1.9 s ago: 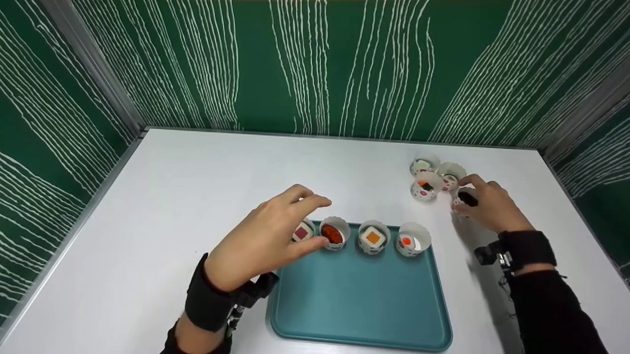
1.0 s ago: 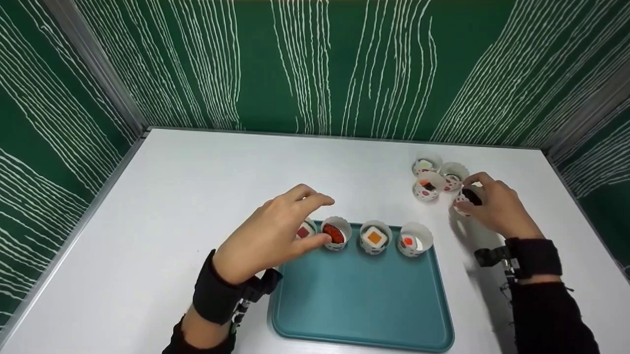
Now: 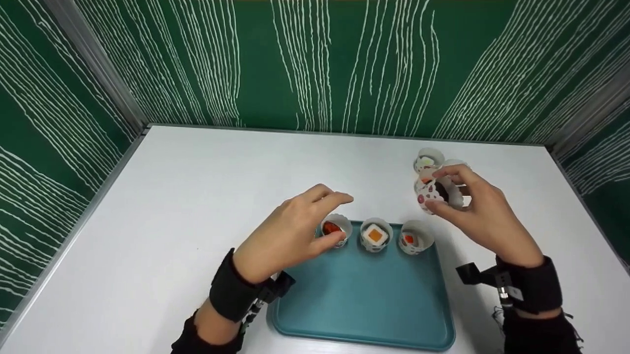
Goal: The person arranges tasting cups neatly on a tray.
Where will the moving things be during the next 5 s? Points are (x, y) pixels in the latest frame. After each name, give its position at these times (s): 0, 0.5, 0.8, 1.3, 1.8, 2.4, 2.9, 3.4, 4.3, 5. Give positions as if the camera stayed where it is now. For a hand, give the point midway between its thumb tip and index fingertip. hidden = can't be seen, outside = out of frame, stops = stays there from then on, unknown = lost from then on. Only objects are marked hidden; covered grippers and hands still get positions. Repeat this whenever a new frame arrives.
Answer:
patterned paper cup with black-topped sushi: (440, 196) (420, 207) (402, 217) (386, 227) (377, 223) (367, 227) (361, 232) (349, 247) (305, 281) (302, 284)
left hand: (361, 216) (379, 218) (386, 223) (389, 224) (380, 217) (387, 225) (388, 231) (369, 247) (326, 282) (320, 285)
right hand: (443, 189) (422, 199) (404, 211) (389, 220) (392, 222) (401, 231) (397, 238) (405, 233) (413, 228) (413, 228)

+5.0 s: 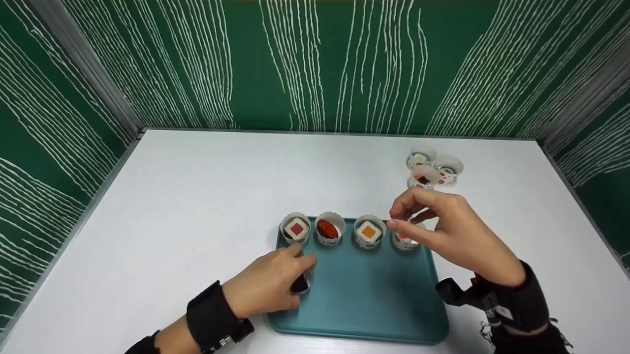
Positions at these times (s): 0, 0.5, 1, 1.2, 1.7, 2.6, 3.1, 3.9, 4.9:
patterned paper cup with round sushi roll: (448, 169) (448, 169) (448, 169) (448, 169) (448, 169) (446, 168) (447, 168) (459, 170) (466, 180)
left hand: (315, 282) (318, 281) (331, 257) (328, 241) (318, 209) (315, 205) (314, 206) (314, 206) (319, 203)
right hand: (403, 222) (404, 221) (406, 219) (410, 214) (442, 179) (455, 164) (450, 164) (463, 166) (471, 173)

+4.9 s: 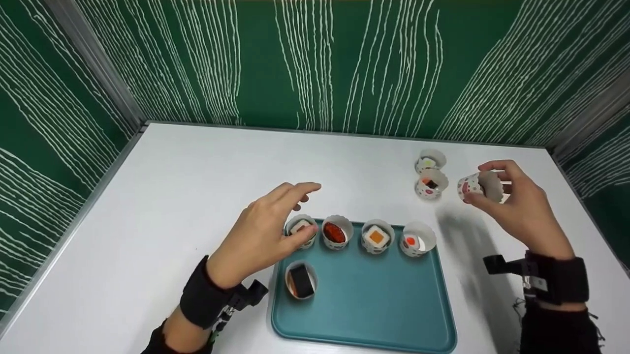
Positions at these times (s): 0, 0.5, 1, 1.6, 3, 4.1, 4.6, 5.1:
patterned paper cup with round sushi roll: (480, 188) (466, 190) (434, 203) (391, 229) (364, 236) (347, 238) (344, 241) (336, 250)
left hand: (331, 207) (335, 209) (347, 219) (364, 232) (363, 235) (371, 237) (366, 239) (359, 249)
right hand: (484, 180) (474, 184) (440, 195) (398, 222) (379, 234) (377, 247) (378, 247) (405, 235)

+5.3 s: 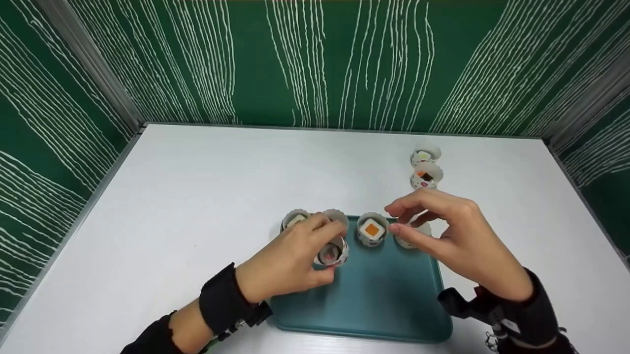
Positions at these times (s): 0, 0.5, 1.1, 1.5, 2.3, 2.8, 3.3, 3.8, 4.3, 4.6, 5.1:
patterned paper cup with round sushi roll: (331, 252) (335, 266) (338, 274) (339, 275) (341, 275) (337, 270) stops
left hand: (354, 250) (356, 266) (356, 274) (356, 276) (357, 275) (362, 265) (348, 224) (315, 187) (302, 186) stops
right hand: (401, 222) (411, 212) (414, 212) (415, 213) (416, 212) (419, 208) (427, 204) (441, 196) (460, 176) (454, 166) (442, 163)

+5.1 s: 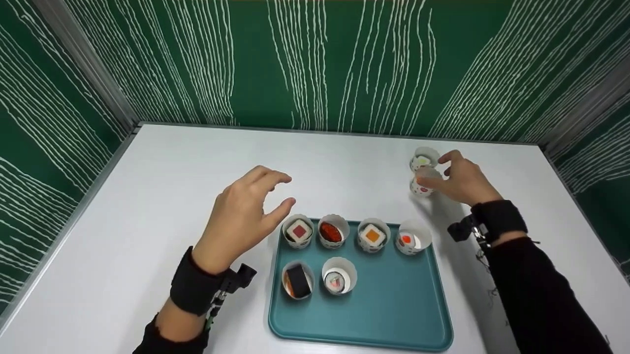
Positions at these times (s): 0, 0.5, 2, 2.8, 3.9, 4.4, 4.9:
patterned paper cup with orange, black-banded sushi: (425, 182) (425, 180) (438, 178) (416, 186) (384, 229) (373, 236) (366, 237)
left hand: (304, 190) (304, 190) (314, 193) (331, 202) (364, 230) (372, 236) (368, 234)
right hand: (442, 168) (433, 174) (446, 170) (426, 181) (392, 221) (379, 231) (374, 235)

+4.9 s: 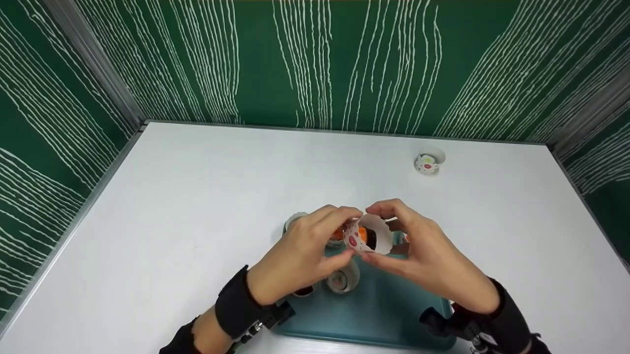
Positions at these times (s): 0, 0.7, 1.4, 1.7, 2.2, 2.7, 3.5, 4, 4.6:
patterned paper cup with orange, black-banded sushi: (369, 235) (363, 234) (352, 234) (349, 236) (353, 245) (375, 269) (389, 285) stops
left hand: (371, 232) (368, 232) (374, 234) (376, 234) (376, 246) (397, 270) (411, 285) (406, 288) (406, 286)
right hand: (377, 233) (384, 233) (384, 239) (383, 243) (394, 249) (435, 234) (448, 228) (444, 229) (439, 231)

